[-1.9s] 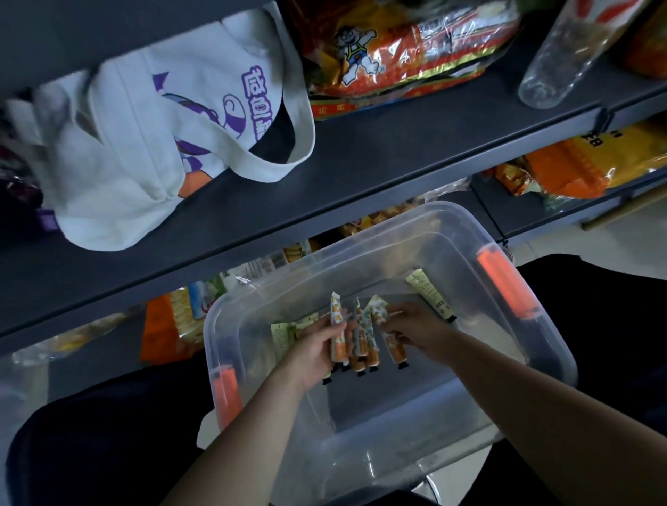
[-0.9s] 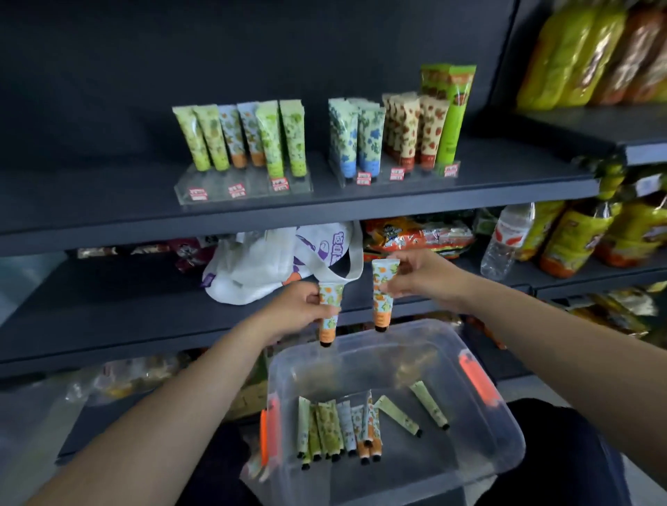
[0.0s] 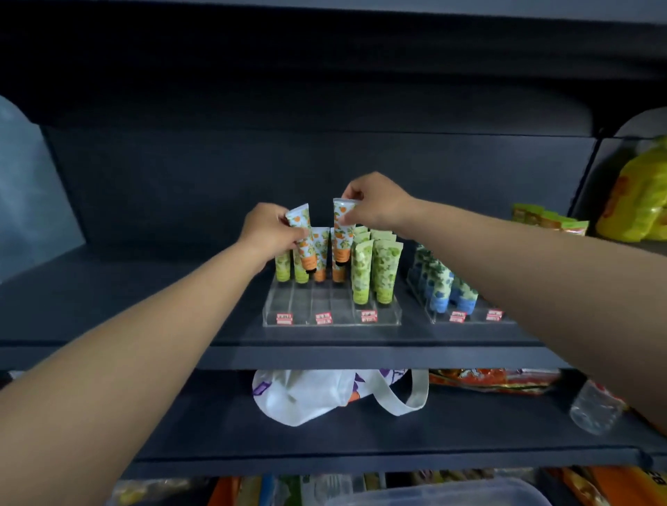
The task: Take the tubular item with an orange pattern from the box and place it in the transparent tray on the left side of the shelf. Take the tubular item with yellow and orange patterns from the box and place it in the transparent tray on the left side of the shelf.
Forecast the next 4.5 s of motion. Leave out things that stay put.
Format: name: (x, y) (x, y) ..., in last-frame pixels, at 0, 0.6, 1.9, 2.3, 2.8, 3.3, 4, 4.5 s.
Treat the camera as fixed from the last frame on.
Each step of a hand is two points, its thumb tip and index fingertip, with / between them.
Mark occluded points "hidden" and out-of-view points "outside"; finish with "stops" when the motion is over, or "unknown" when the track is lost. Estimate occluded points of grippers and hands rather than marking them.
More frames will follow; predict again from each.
light blue tube with orange pattern: (303, 238) (318, 259) (320, 264) stops
light blue tube with orange pattern: (343, 232) (337, 257) (342, 266) stops
left hand: (306, 232)/(303, 230) (321, 255)/(306, 257) (341, 227)/(335, 197) (399, 278)/(390, 196) (459, 464)/(444, 383) outside/(403, 499) outside outside
right hand: (337, 221)/(342, 211) (331, 246)/(328, 232) (365, 226)/(364, 199) (420, 271)/(425, 195) (471, 452)/(470, 376) outside/(468, 498) outside outside

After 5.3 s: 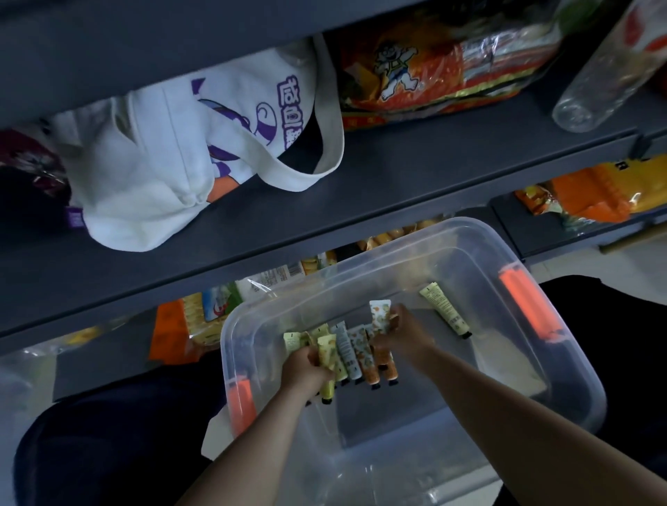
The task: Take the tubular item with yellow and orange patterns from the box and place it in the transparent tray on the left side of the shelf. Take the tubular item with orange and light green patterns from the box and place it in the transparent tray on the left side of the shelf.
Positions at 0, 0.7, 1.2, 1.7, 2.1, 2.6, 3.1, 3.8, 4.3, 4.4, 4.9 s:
yellow-green patterned tube: (327, 365) (308, 339) hidden hidden outside outside outside outside hidden hidden hidden
light blue tube with orange pattern: (381, 332) (381, 285) hidden hidden hidden outside outside outside outside stops
left hand: (334, 377)/(331, 363) (315, 358)/(308, 327) unknown
right hand: (373, 343)/(380, 320) (372, 288)/(389, 279) unknown

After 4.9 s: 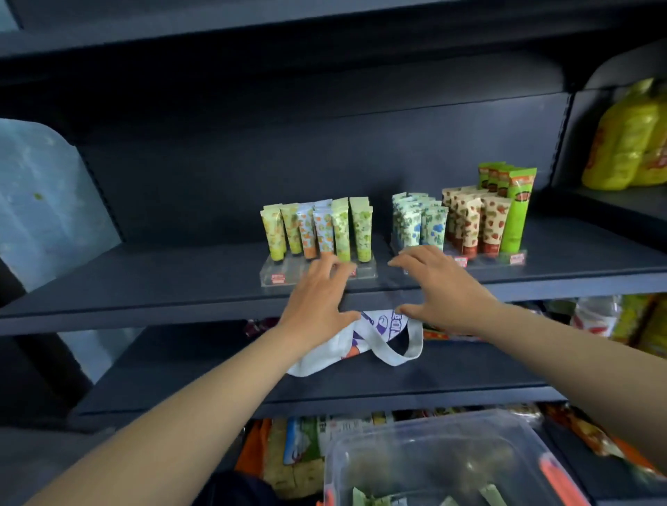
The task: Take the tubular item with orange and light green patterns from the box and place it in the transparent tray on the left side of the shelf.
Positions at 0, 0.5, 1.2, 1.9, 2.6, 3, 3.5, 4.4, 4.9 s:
yellow-green patterned tube: outside outside outside outside outside outside outside (405, 470) (367, 376)
light blue tube with orange pattern: outside outside outside outside outside outside outside (458, 455) (435, 351)
left hand: (364, 309)/(357, 261) (398, 444)/(391, 405) outside outside outside outside outside (415, 469)/(417, 458) (371, 376)/(371, 366)
right hand: (393, 307)/(387, 257) (431, 425)/(427, 397) outside outside outside outside outside (453, 454)/(457, 450) (435, 349)/(435, 340)

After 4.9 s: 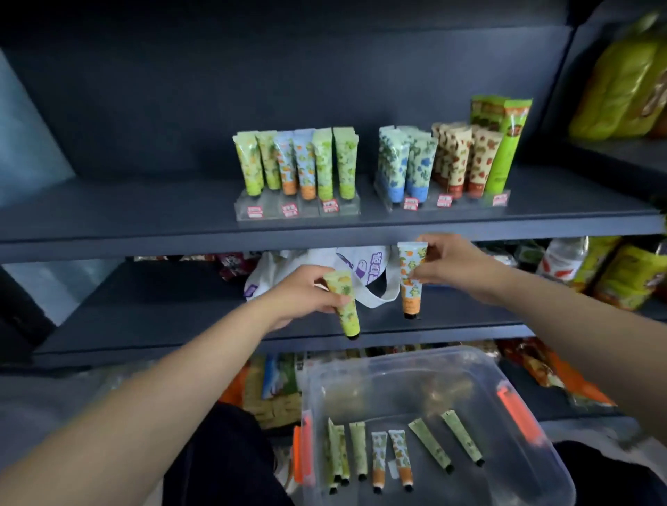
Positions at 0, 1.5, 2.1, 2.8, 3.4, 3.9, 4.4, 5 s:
yellow-green patterned tube: (343, 304) (257, 136) (260, 153) (264, 161) stops
light blue tube with orange pattern: (412, 278) (280, 162) stops
left hand: (347, 303)/(348, 294) (263, 126)/(259, 126) (265, 143)/(258, 141) (266, 144)/(264, 141) (260, 139)/(258, 90) (316, 238)/(314, 179) (378, 392)/(375, 354) (402, 456)/(393, 440)
right hand: (412, 276)/(412, 269) (276, 150)/(271, 140) (270, 150)/(266, 139) (275, 145)/(272, 138) (281, 146)/(276, 106) (344, 249)/(341, 190) (425, 393)/(427, 350) (447, 431)/(458, 409)

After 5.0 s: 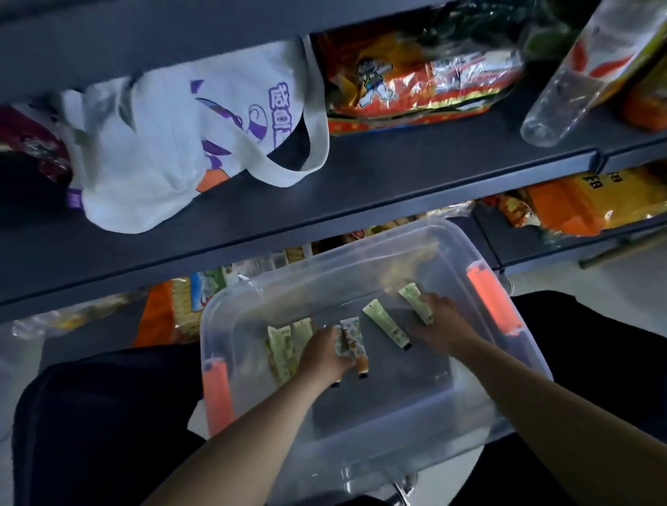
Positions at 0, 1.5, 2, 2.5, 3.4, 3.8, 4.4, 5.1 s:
light blue tube with orange pattern: (354, 345) (337, 330) (293, 295) outside outside outside outside outside
light green patterned tube: (417, 304) (410, 293) (396, 265) hidden outside outside outside outside
left hand: (355, 359)/(345, 340) (352, 350)/(347, 340) (299, 315)/(302, 290) outside outside outside outside unknown
right hand: (406, 324)/(421, 293) (396, 297)/(383, 293) (379, 269)/(366, 265) unknown

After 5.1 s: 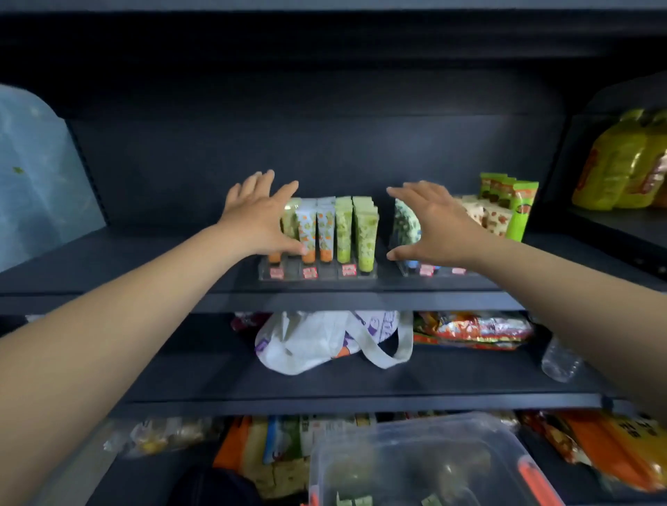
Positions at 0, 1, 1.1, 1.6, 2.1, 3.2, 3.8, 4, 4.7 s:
light blue tube with orange pattern: outside outside outside outside outside (353, 340) (267, 241) (256, 238) (226, 233)
light green patterned tube: outside outside outside outside outside (417, 330) (355, 239) (342, 237) (299, 216)
left hand: (307, 247)/(294, 174) outside outside outside outside (355, 330)/(358, 327) (269, 233)/(273, 226) (258, 228)/(261, 223) (227, 225)/(232, 220)
right hand: (386, 254)/(389, 183) outside/(468, 494) outside/(466, 502) outside outside (411, 324)/(412, 313) (345, 233)/(347, 210) (332, 232)/(335, 211) (288, 211)/(291, 201)

